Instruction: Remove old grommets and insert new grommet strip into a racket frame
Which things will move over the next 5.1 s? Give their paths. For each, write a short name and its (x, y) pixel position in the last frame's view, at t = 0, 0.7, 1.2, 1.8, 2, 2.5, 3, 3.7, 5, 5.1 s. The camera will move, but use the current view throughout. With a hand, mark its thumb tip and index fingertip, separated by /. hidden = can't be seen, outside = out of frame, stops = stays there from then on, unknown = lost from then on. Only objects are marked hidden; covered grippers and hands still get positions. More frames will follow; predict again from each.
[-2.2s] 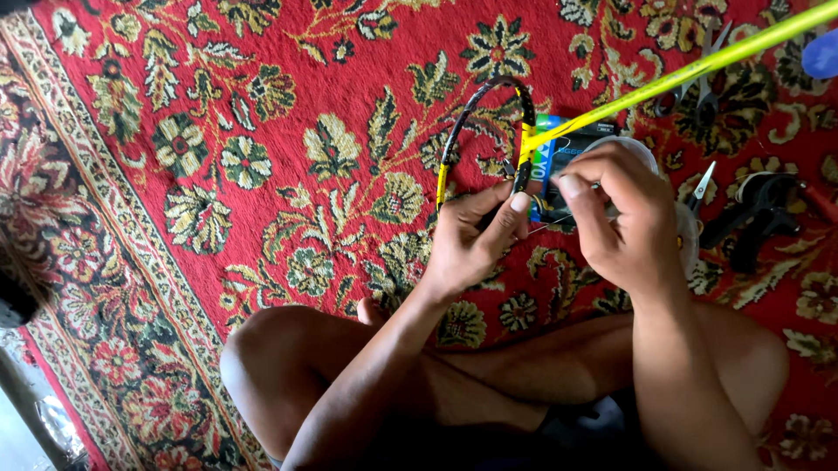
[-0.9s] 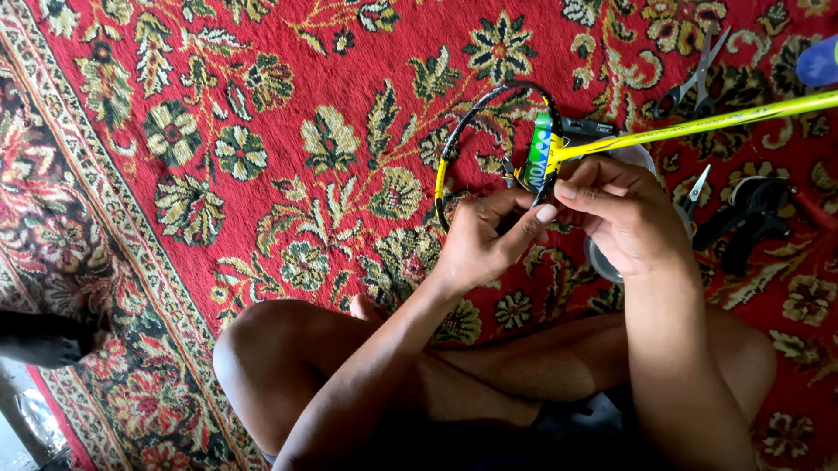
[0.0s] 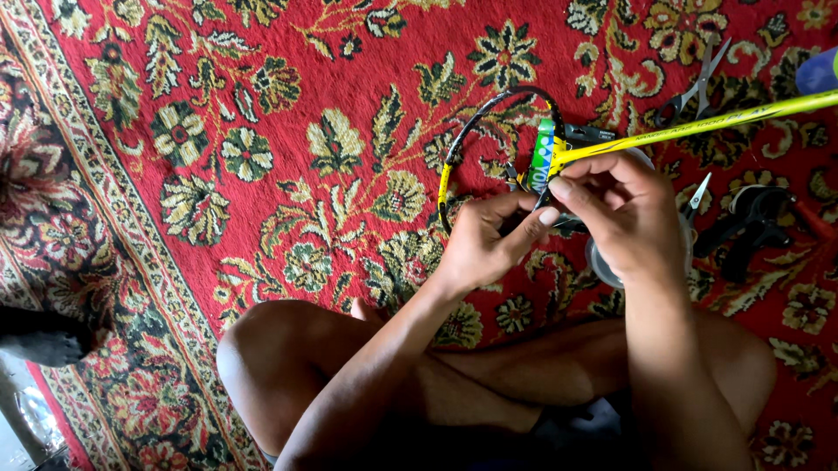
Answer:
yellow and black badminton racket frame: (560, 156) (573, 147) (567, 134) (567, 145) (567, 149) (568, 158) (567, 160) (552, 146) (557, 157) (557, 157)
left hand: (553, 216)/(546, 233) (551, 224)/(548, 252) (545, 213)/(529, 250) (550, 220)/(537, 251) (548, 228)/(539, 253) (550, 236)/(544, 261) (556, 243)/(538, 281) (551, 232)/(540, 265) (541, 239)/(548, 240) (544, 242)/(552, 232)
right hand: (556, 188)/(567, 177) (566, 175)/(578, 172) (576, 191)/(579, 182) (559, 202)/(567, 189) (556, 209)/(564, 192) (558, 219)/(560, 203) (548, 222)/(560, 202) (577, 192)/(578, 181) (638, 181)/(631, 163) (622, 195)/(606, 178)

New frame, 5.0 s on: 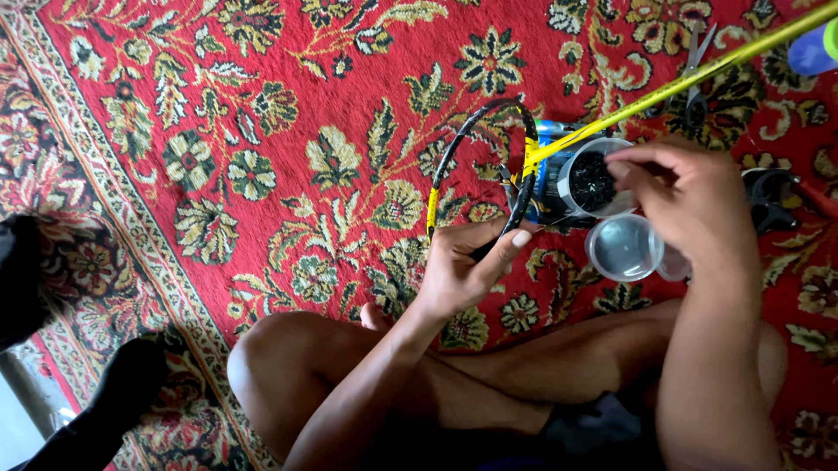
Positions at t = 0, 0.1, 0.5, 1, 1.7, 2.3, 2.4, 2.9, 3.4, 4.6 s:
yellow and black badminton racket frame: (533, 156) (533, 156) (533, 157) (549, 151) (549, 145) (540, 141) (539, 141) (542, 146) (559, 138) (518, 117)
left hand: (523, 236)/(532, 237) (526, 239)/(536, 229) (526, 238)/(503, 268) (521, 250)/(540, 234) (532, 260)/(546, 236) (531, 252)/(513, 266) (531, 252)/(527, 261) (530, 255)/(522, 265) (536, 252)/(550, 249) (511, 232)/(525, 223)
right hand: (623, 173)/(615, 156) (601, 188)/(584, 173) (547, 225)/(553, 186) (553, 222)/(558, 185) (560, 218)/(576, 183) (551, 212)/(574, 183) (549, 213)/(574, 182) (540, 218)/(536, 204) (530, 214)/(537, 211) (590, 181)/(597, 187)

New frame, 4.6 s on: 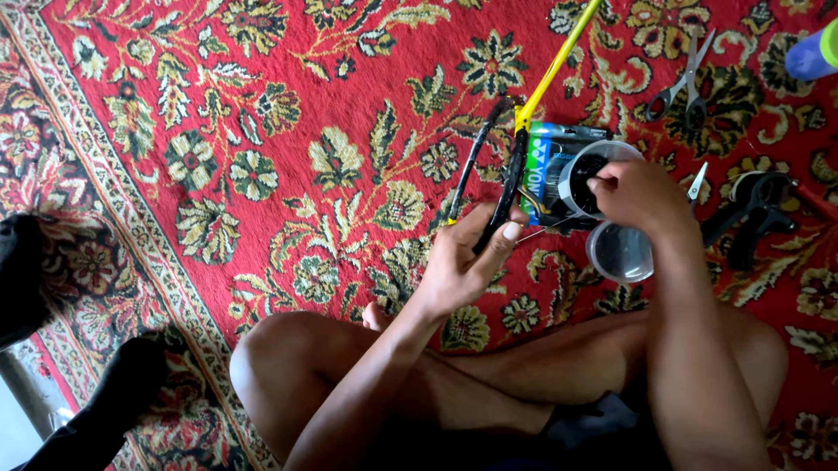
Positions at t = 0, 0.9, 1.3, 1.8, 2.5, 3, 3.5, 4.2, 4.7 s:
yellow and black badminton racket frame: (522, 116) (494, 118) (496, 118) (499, 107) (509, 104) (517, 112) (520, 115) (540, 109) (542, 104)
left hand: (515, 231)/(528, 222) (505, 240)/(519, 188) (505, 237)/(522, 224) (503, 223)/(511, 222) (516, 230)/(504, 224) (518, 234)/(501, 242) (516, 230)/(512, 219) (519, 241)/(529, 217) (519, 244)/(529, 219)
right hand: (591, 182)/(598, 188) (599, 169)/(592, 177) (559, 210)/(543, 196) (529, 211)/(527, 192) (525, 206)/(525, 198) (534, 205)/(535, 194) (521, 205)/(524, 199) (550, 193)/(551, 192) (554, 203)/(556, 186)

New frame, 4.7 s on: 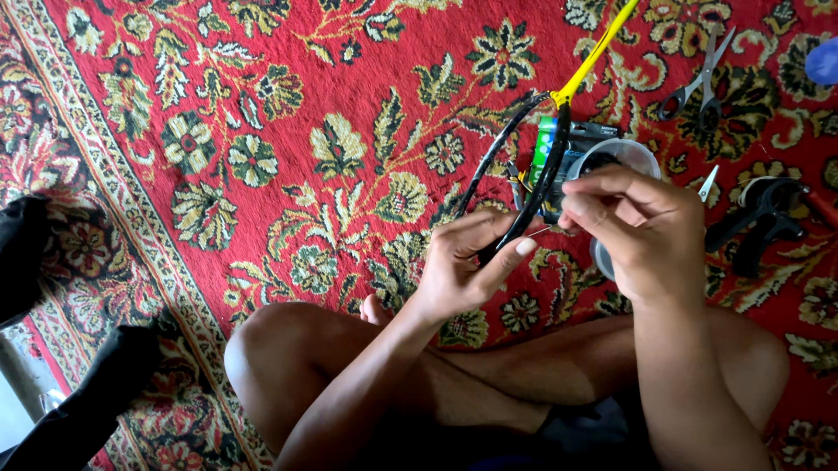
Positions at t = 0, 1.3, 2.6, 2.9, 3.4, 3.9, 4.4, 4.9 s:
yellow and black badminton racket frame: (562, 98) (545, 95) (547, 99) (551, 100) (553, 103) (552, 93) (560, 98) (551, 91)
left hand: (530, 244)/(541, 218) (530, 243)/(523, 226) (530, 242)/(521, 233) (525, 236)/(523, 230) (530, 241)/(510, 266) (530, 252)/(504, 270) (517, 247)/(493, 267) (508, 241)/(487, 259)
right hand: (567, 202)/(570, 184) (548, 224)/(550, 205) (533, 227)/(537, 206) (521, 220)/(525, 188) (534, 208)/(541, 176) (533, 221)/(541, 189) (558, 219)/(550, 203) (585, 201)/(589, 184)

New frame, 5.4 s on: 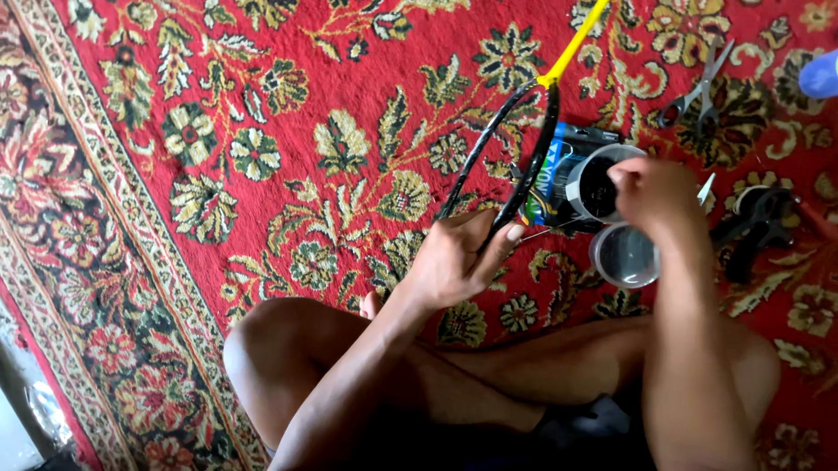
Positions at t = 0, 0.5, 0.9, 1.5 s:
left hand: (516, 232)/(481, 250) (526, 241)/(490, 249) (525, 240)/(495, 245) (528, 240)/(498, 244)
right hand: (623, 172)/(611, 175) (586, 223)/(582, 213) (542, 227)/(549, 208) (536, 225)/(542, 215)

